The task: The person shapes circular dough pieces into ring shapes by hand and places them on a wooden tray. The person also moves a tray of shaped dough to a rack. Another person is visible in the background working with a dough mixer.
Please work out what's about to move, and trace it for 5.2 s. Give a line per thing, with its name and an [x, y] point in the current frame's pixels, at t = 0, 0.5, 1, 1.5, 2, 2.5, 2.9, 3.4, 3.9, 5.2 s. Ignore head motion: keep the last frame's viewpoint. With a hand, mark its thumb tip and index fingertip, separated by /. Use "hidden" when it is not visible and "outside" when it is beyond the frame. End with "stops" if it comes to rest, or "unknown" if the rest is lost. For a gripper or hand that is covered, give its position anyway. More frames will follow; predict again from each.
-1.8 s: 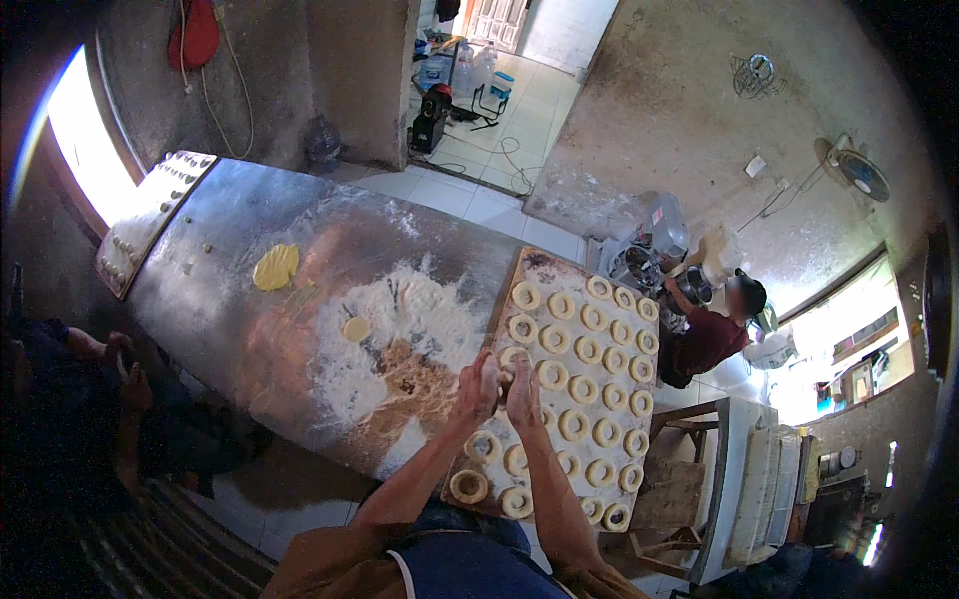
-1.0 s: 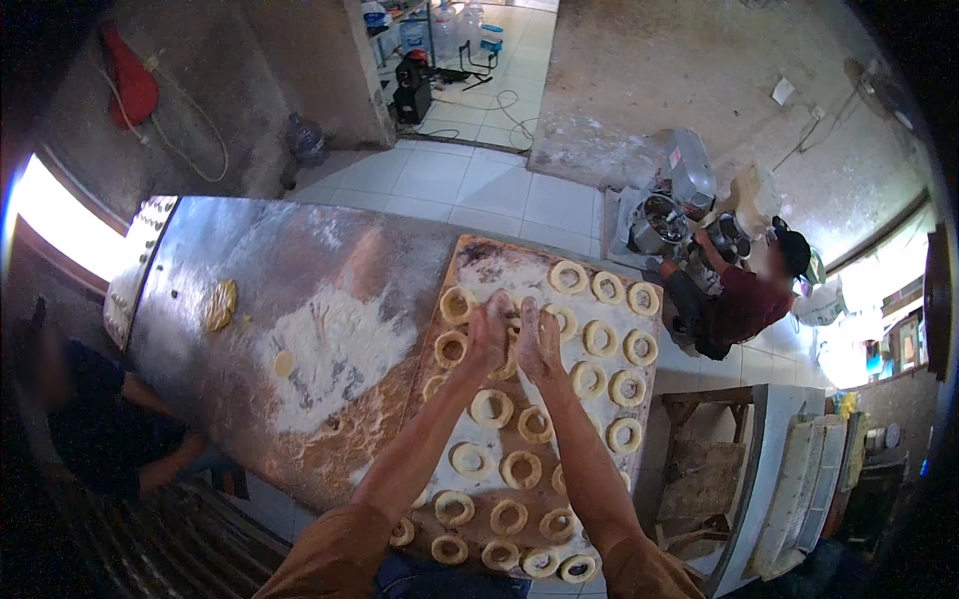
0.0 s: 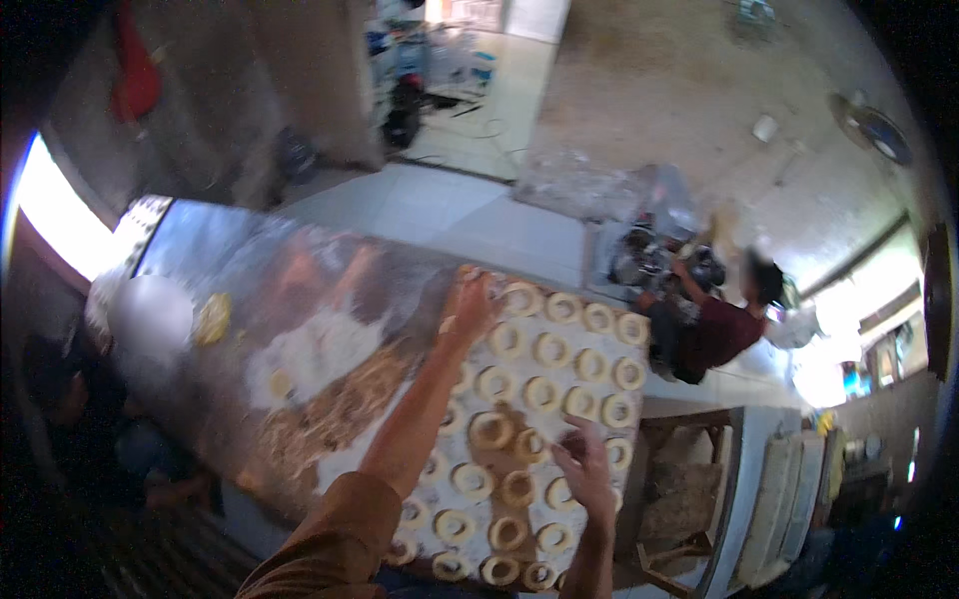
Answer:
wooden tray of dough rings: [524, 422] [524, 422] [524, 422] [524, 422] [524, 422] [524, 422] [524, 422] [524, 422] [524, 422] [506, 434]
round dough piece: [280, 383] [260, 376] [285, 437] [285, 460] [345, 448] [432, 399] [460, 363] [474, 318] [472, 318] [465, 296]
left hand: [505, 293]/[495, 276] [284, 378]/[272, 365] [286, 435]/[291, 423] [295, 458]/[301, 432] [331, 424]/[345, 425] [410, 371]/[427, 380] [437, 335]/[453, 344] [451, 287]/[468, 304] [457, 287]/[466, 309] [384, 362]/[373, 346]
right hand: [557, 450]/[570, 422] [499, 487]/[502, 476] [295, 440]/[302, 420] [289, 443]/[289, 424] [362, 414]/[356, 445] [441, 382]/[422, 403] [474, 344]/[459, 359] [505, 297]/[480, 313] [485, 301]/[471, 316] [596, 574]/[593, 577]

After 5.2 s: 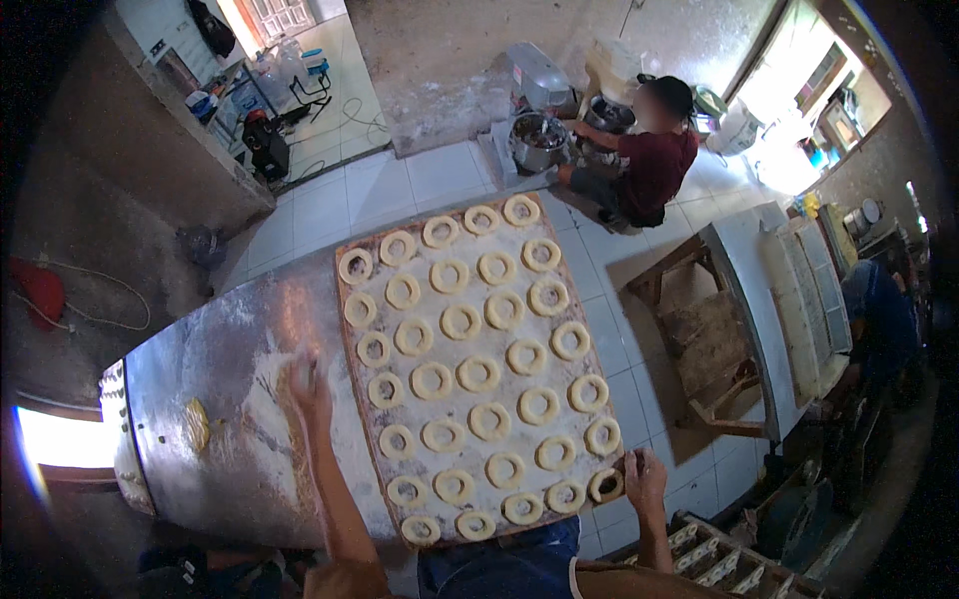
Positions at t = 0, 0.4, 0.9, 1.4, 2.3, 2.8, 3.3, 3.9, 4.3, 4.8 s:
wooden tray of dough rings: [474, 362] [479, 366] [469, 386] [474, 392] [493, 587] hidden hidden outside outside hidden
left hand: [319, 362]/[308, 354] [394, 540]/[395, 535] [391, 528]/[395, 523] [369, 525]/[373, 510] outside unknown
right hand: [631, 455]/[632, 459] [627, 442]/[630, 446] [625, 441]/[613, 439] [625, 449]/[613, 435] [686, 475]/[707, 463] unknown

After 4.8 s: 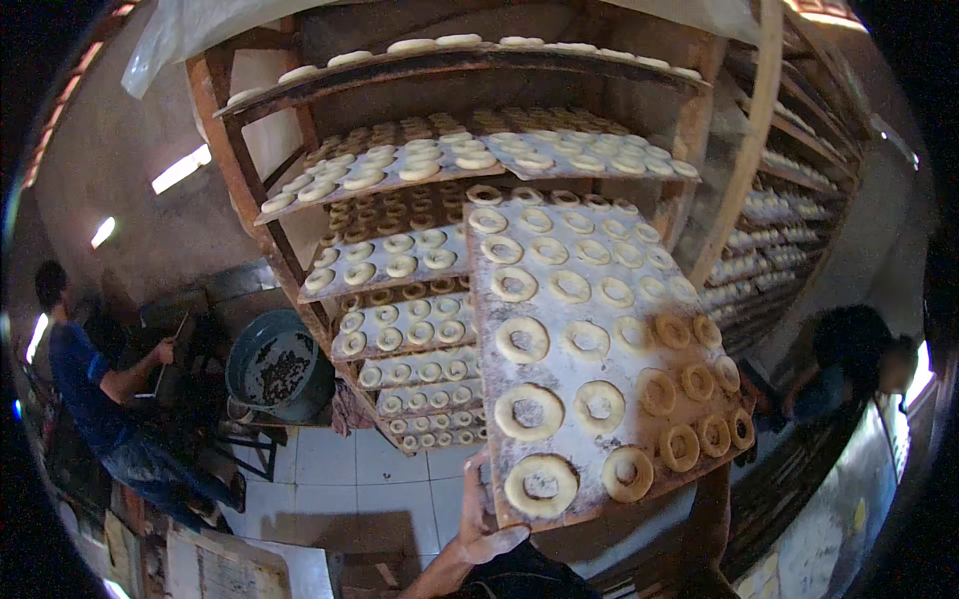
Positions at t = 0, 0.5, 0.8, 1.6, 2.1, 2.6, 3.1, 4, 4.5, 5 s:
wooden tray of dough rings: [599, 322] [609, 301] [609, 306] [588, 313] [585, 302] [612, 295] [601, 274] hidden hidden hidden
left hand: [524, 528]/[493, 450] [537, 481]/[517, 409] [531, 482]/[517, 407] [533, 475]/[517, 398] [536, 466]/[517, 392] [543, 454]/[510, 382] [554, 412]/[514, 360] [663, 449]/[665, 441] outside outside
right hand: [680, 421]/[692, 402] [670, 355]/[682, 333] [617, 388]/[630, 362] [443, 340]/[444, 298] [490, 374]/[495, 332] [704, 423]/[719, 402] [689, 383]/[700, 365] [659, 456]/[667, 451] outside outside

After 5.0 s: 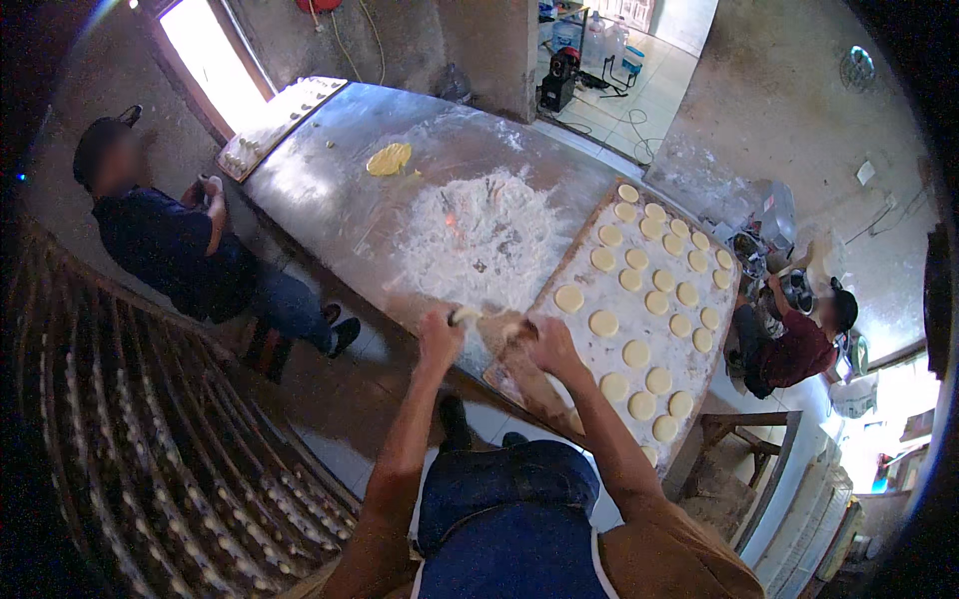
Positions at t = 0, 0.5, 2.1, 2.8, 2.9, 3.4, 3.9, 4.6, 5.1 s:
round dough piece: [463, 314] [405, 287] stops
round dough piece: [515, 328] [475, 280] [514, 386] [494, 398] [480, 398] stops
round dough piece: [525, 360] [525, 360] [525, 360] [525, 360] [525, 360] [509, 349] [429, 284] [439, 285] [439, 285]
round dough piece: [560, 377] [560, 377] [560, 377] [560, 377] [560, 377] [535, 387] [475, 308] [480, 327] [513, 371]
left hand: [472, 324]/[462, 314] [466, 284]/[463, 276] [509, 351]/[521, 367] [478, 364]/[470, 356] [483, 375]/[480, 364] [525, 368]/[527, 358] [448, 295]/[445, 274] [466, 337]/[485, 310] [502, 336]/[513, 349]
right hand: [522, 337]/[526, 325] [484, 290]/[497, 281] [538, 375]/[509, 381] [500, 410]/[520, 393] [519, 409]/[548, 390] [538, 392]/[552, 383] [488, 316]/[498, 314] [504, 321]/[504, 315] [547, 358]/[520, 372]

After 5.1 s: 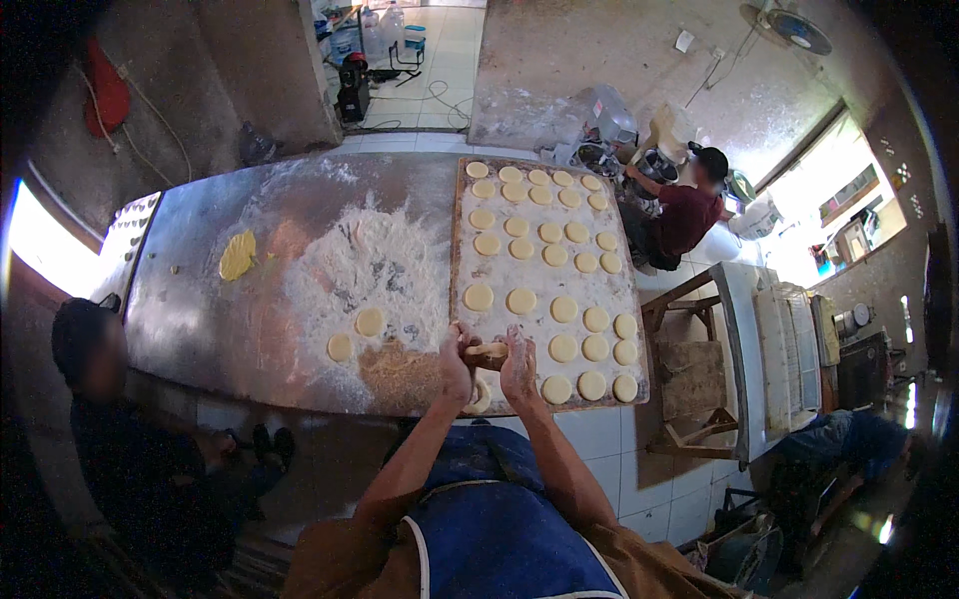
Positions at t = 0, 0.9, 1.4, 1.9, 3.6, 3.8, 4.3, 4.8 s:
round dough piece: [556, 389] [556, 389] [553, 395] [410, 319] [521, 404] [522, 394] stops
round dough piece: [563, 347] [563, 347] [563, 347] [563, 347] [563, 347] [563, 347] [562, 347] [514, 355]
left hand: [457, 330]/[471, 335] [454, 333]/[448, 328] [455, 341]/[446, 330] [382, 336]/[378, 331] [509, 391]/[499, 375] [498, 378]/[489, 364] [508, 367]/[507, 353] [505, 358]/[505, 347]
right hand: [508, 324]/[490, 350] [490, 357]/[499, 340] [544, 397]/[559, 390] [422, 318]/[429, 306] [528, 387]/[512, 398] [519, 404]/[529, 392] [563, 351]/[571, 348] [512, 362]/[535, 345]

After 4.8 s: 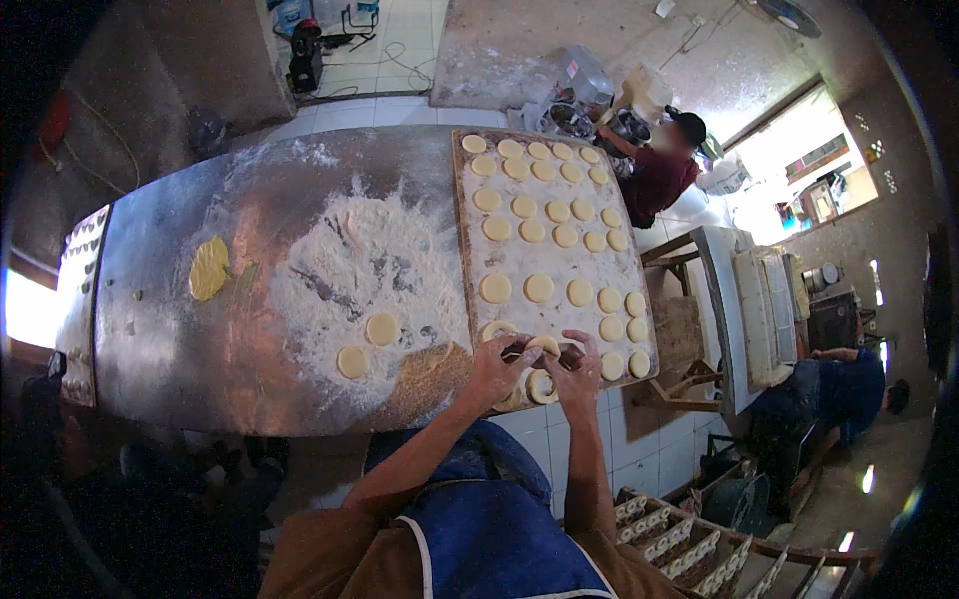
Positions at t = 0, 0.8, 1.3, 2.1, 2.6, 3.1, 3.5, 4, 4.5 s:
round dough piece: [542, 349] [556, 367] [571, 374] [563, 373] [546, 338] stops
round dough piece: [611, 365] [611, 365] [611, 365] [611, 365] [608, 364] [571, 363] [535, 370] [555, 370] [590, 375]
left hand: [537, 354]/[530, 341] [553, 346]/[548, 347] [558, 347]/[559, 356] [545, 355]/[539, 356] [527, 326]/[521, 307] [562, 366]/[556, 350] [531, 369]/[526, 341] [545, 361]/[540, 345] [587, 359]/[575, 351]
right hand: [542, 356]/[562, 336] [571, 340]/[550, 365] [582, 349]/[561, 370] [578, 359]/[565, 372] [602, 370]/[613, 347] [570, 371]/[575, 360] [541, 375]/[543, 348] [569, 344]/[546, 362] [601, 350]/[581, 376]

